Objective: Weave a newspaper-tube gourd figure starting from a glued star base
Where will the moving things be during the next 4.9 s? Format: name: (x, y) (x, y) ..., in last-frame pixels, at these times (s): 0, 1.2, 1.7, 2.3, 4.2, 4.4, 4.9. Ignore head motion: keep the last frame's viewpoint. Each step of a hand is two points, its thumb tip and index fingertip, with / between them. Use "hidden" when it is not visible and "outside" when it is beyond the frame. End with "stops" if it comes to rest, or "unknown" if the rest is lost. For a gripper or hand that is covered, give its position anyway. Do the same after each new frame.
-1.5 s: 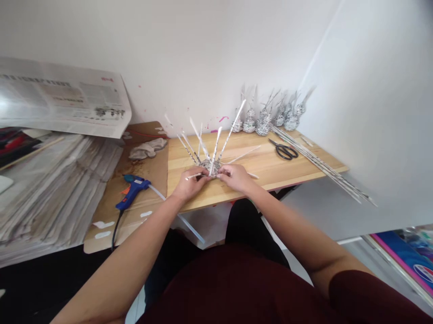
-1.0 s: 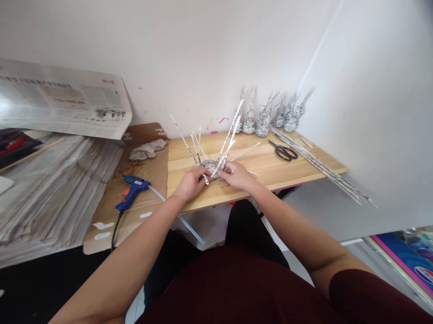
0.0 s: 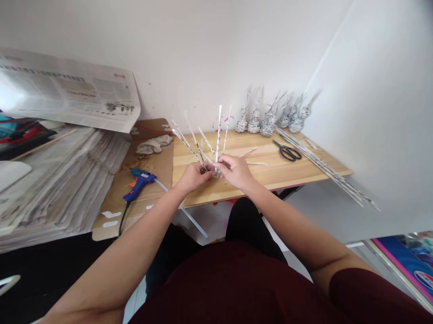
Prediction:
woven newspaper-tube base with spokes: (214, 168) (137, 152) (48, 165) (53, 171) (125, 179) stops
blue hot glue gun: (140, 183) hidden (136, 181) (152, 187) (189, 202) (183, 207) (188, 201)
left hand: (217, 174)/(215, 174) (141, 163)/(143, 158) (32, 192)/(36, 181) (31, 196)/(38, 186) (126, 197)/(129, 189) stops
right hand: (215, 164)/(218, 169) (179, 188)/(176, 187) (113, 205)/(125, 202) (162, 186)/(166, 188) (180, 226)/(180, 218) (176, 230)/(173, 211) (182, 222)/(183, 209)

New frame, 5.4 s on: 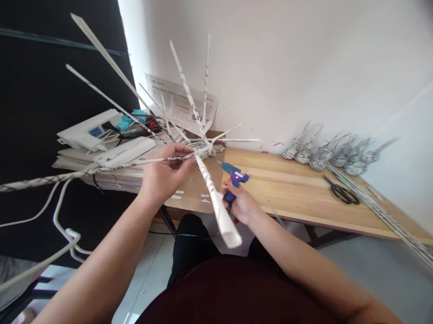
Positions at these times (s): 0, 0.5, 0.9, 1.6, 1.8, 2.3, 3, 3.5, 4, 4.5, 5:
woven newspaper-tube base with spokes: (200, 148) (211, 153) (230, 162) (269, 177) (270, 178) (265, 182) (263, 187) (264, 184) (265, 178) stops
blue hot glue gun: (234, 177) (204, 174) (201, 174) (196, 176) stops
left hand: (196, 162)/(191, 153) (204, 166)/(201, 158) (225, 172)/(221, 167) (260, 186)/(261, 184) (262, 187)/(263, 185) (259, 189)/(261, 189) (259, 194)/(256, 191) (261, 189)/(256, 189) (259, 183)/(257, 183) (263, 184)/(267, 183) (265, 186)/(268, 187)
right hand: (227, 181)/(228, 186) (192, 171)/(189, 173) (236, 192)/(238, 186) (278, 195)/(273, 191) (278, 193)/(273, 190) (273, 188)/(267, 187) (265, 182)/(265, 184) (264, 192)/(266, 189) (271, 186)/(268, 180) (274, 186)/(270, 180) (272, 189)/(269, 185)

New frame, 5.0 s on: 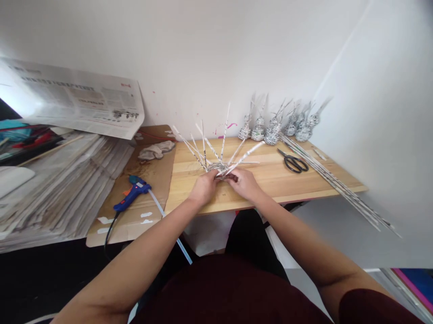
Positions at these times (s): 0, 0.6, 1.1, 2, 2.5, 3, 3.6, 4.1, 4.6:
left hand: (218, 179)/(223, 179) (197, 174)/(198, 172) (207, 176)/(209, 172) (219, 180)/(224, 178) (200, 171)/(203, 166) (214, 184)/(214, 171) (212, 181)/(214, 182) (203, 174)/(199, 173) (207, 172)/(203, 175)
right hand: (227, 180)/(223, 177) (226, 190)/(223, 184) (218, 179)/(216, 179) (220, 182)/(220, 181) (220, 179)/(225, 183) (225, 176)/(224, 178) (224, 180)/(222, 180) (221, 182)/(225, 183) (221, 184)/(225, 184)

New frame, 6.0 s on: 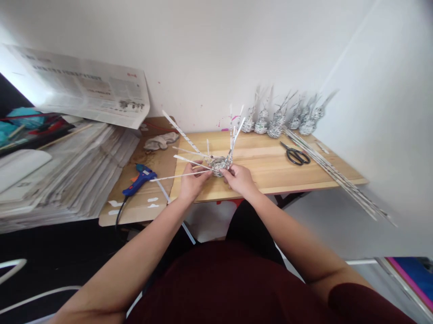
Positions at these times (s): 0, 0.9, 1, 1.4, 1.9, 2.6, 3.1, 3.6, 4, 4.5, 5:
left hand: (214, 171)/(203, 163) (214, 173)/(217, 173) (214, 174)/(217, 173) (217, 176)/(219, 173) (221, 179)/(220, 178) (219, 177)/(218, 180) (218, 177)/(216, 177) (218, 178)/(214, 177) (217, 179)/(216, 180) (215, 178)/(213, 181) (206, 174)/(199, 182)
right hand: (220, 169)/(223, 175) (220, 175)/(221, 175) (220, 176)/(222, 175) (220, 177)/(221, 176) (222, 179)/(221, 178) (229, 158)/(221, 157) (240, 171)/(234, 167) (226, 175)/(231, 178) stops

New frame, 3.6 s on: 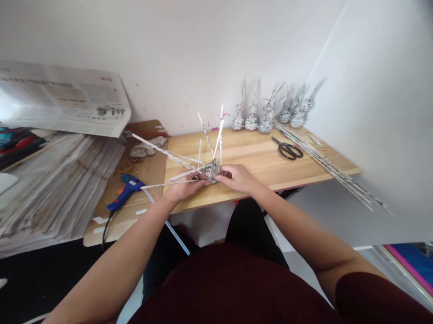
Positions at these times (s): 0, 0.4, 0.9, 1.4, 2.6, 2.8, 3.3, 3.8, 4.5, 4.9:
left hand: (208, 181)/(205, 180) (207, 182)/(207, 184) (205, 182)/(204, 185) (195, 178)/(189, 187) (207, 182)/(207, 183) (204, 181)/(205, 182) (202, 180)/(204, 181) (202, 180)/(203, 182) (208, 183)/(210, 183) (208, 182)/(210, 183)
right hand: (216, 178)/(223, 180) (216, 175)/(225, 181) (216, 175)/(224, 181) (214, 175)/(223, 181) (214, 173)/(214, 175) (215, 169)/(219, 172) (221, 169)/(222, 171) (220, 176)/(220, 177) (221, 181)/(220, 175) (223, 179)/(222, 178)

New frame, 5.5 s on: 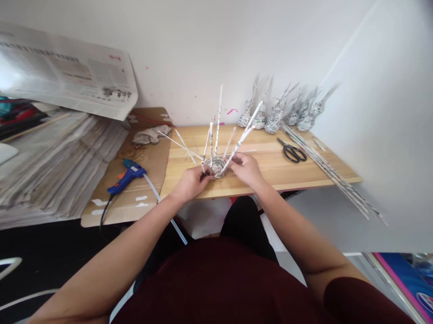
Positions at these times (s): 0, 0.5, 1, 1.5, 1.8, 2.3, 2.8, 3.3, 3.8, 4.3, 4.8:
left hand: (212, 176)/(213, 177) (213, 177)/(215, 177) (212, 176)/(218, 165) (204, 178)/(210, 170) (203, 176)/(203, 167) (207, 178)/(207, 177) stops
right hand: (226, 161)/(226, 162) (227, 159)/(225, 159) (224, 180)/(221, 173) (219, 177)/(219, 177) (220, 177)/(220, 178) (221, 176)/(222, 177) (217, 179)/(217, 179) (215, 179)/(216, 181) (214, 178)/(215, 181) (226, 174)/(225, 168) (221, 179)/(220, 173)

